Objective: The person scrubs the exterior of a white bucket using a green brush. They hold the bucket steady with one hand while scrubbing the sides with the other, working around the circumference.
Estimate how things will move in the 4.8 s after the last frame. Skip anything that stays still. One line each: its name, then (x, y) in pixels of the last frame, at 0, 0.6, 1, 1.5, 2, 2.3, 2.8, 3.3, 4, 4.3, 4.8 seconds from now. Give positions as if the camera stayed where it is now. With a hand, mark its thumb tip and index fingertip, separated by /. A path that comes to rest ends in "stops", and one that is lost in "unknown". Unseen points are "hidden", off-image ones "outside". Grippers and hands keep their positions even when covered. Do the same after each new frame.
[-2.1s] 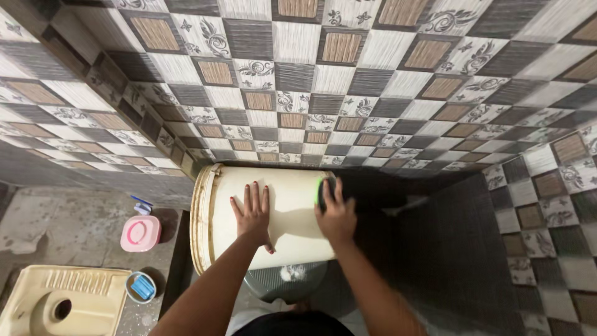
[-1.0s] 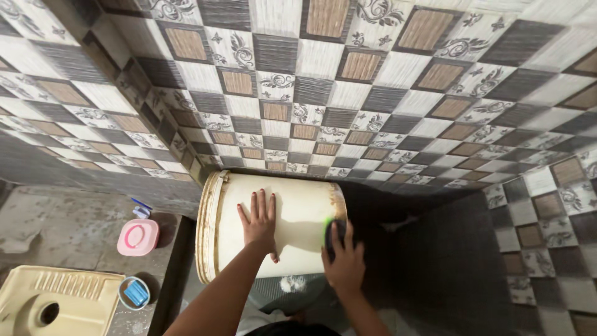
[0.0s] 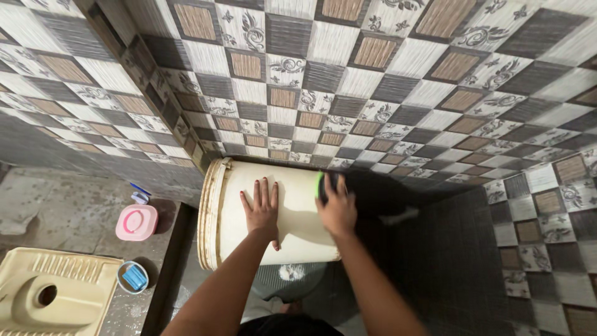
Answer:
green and black scrub brush: (327, 188) (324, 180) (320, 202) (318, 232) (325, 197) (322, 208) (316, 230) (318, 181) (295, 183) (294, 209) (302, 221)
right hand: (316, 201)/(325, 177) (316, 191)/(326, 170) (310, 214)/(318, 190) (309, 246)/(314, 217) (313, 210)/(324, 183) (311, 219)/(320, 195) (308, 245)/(313, 216) (307, 190)/(318, 164) (290, 198)/(297, 172) (286, 223)/(293, 197) (295, 239)/(299, 205)

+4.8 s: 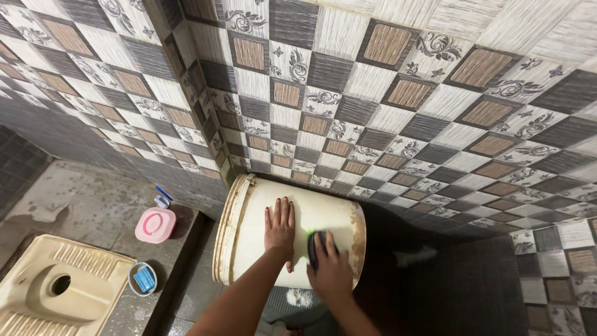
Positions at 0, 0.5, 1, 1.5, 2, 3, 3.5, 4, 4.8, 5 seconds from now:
green and black scrub brush: (317, 248) (313, 206) (337, 201) (350, 227) (353, 256) (358, 224) (358, 207) (355, 217) (354, 218) (336, 267)
right hand: (309, 266)/(316, 232) (305, 220)/(315, 196) (328, 215)/(340, 197) (341, 241)/(355, 218) (341, 270)/(353, 245) (347, 237)/(361, 216) (348, 217)/(360, 202) (345, 228)/(359, 209) (343, 231)/(357, 209) (325, 280)/(339, 249)

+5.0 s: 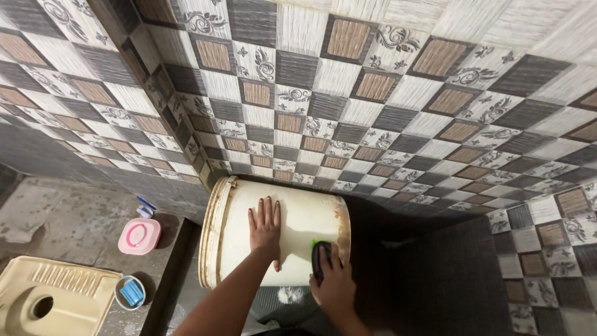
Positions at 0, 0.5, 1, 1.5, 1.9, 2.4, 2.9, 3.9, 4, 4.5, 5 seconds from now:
green and black scrub brush: (321, 259) (324, 205) (309, 304) (306, 308) (299, 319) (319, 328) (330, 243) (328, 206) (331, 206) (336, 240) (340, 223)
right hand: (312, 273)/(323, 241) (317, 219)/(326, 193) (309, 326)/(303, 298) (298, 312)/(291, 295) (293, 301)/(289, 307) (335, 320)/(314, 320) (320, 259)/(330, 235) (323, 215)/(331, 199) (323, 207)/(331, 194) (326, 251)/(337, 230) (331, 236)/(340, 214)

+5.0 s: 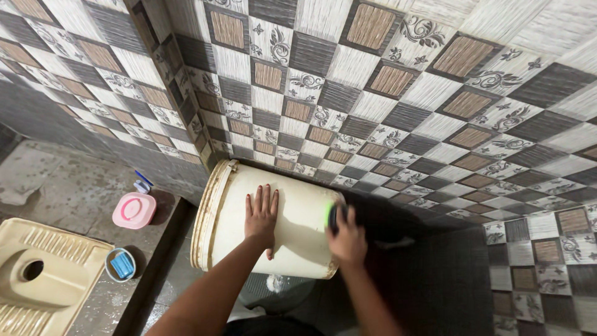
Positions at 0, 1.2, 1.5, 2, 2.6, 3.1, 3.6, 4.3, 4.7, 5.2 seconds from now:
green and black scrub brush: (336, 217) (334, 226) (337, 200) (324, 220) (313, 246) (327, 238) (321, 190) (320, 196) (326, 239) (338, 248)
right hand: (325, 230)/(337, 209) (323, 237)/(336, 217) (329, 210)/(341, 192) (314, 231)/(325, 206) (304, 259)/(315, 233) (318, 249)/(330, 223) (315, 203)/(327, 184) (309, 208)/(324, 189) (316, 247)/(329, 226) (326, 263)/(343, 234)

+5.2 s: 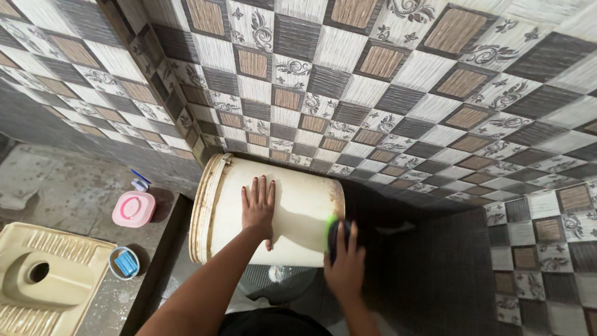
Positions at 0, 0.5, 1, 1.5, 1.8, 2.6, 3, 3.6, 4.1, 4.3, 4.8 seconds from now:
green and black scrub brush: (337, 238) (334, 212) (324, 258) (331, 181) (332, 250) (329, 236) (326, 237) (325, 244) (336, 179) (337, 191) (324, 231)
right hand: (325, 253)/(342, 223) (321, 223)/(335, 201) (310, 267)/(323, 245) (321, 187)/(335, 170) (320, 255)/(333, 233) (317, 247)/(328, 227) (315, 244)/(323, 225) (311, 254)/(322, 234) (322, 190)/(333, 171) (322, 200)/(335, 185) (314, 243)/(322, 225)

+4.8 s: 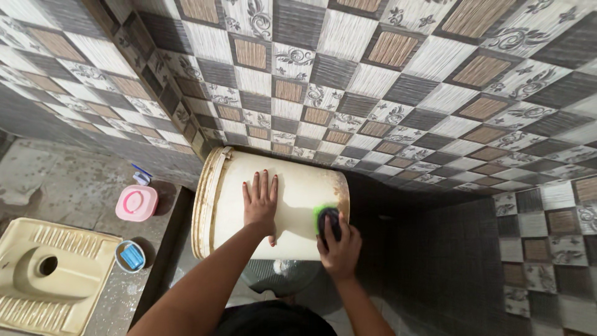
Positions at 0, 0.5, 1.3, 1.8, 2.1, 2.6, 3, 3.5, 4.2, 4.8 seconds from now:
green and black scrub brush: (328, 225) (335, 205) (337, 185) (331, 170) (322, 215) (315, 177) (335, 216) (325, 235) (340, 220) (345, 193)
right hand: (319, 236)/(326, 219) (324, 219)/(330, 198) (327, 193)/(341, 172) (323, 178)/(335, 160) (311, 223)/(322, 200) (307, 185)/(318, 165) (322, 222)/(337, 199) (313, 245)/(324, 219) (328, 226)/(341, 204) (334, 201)/(350, 179)

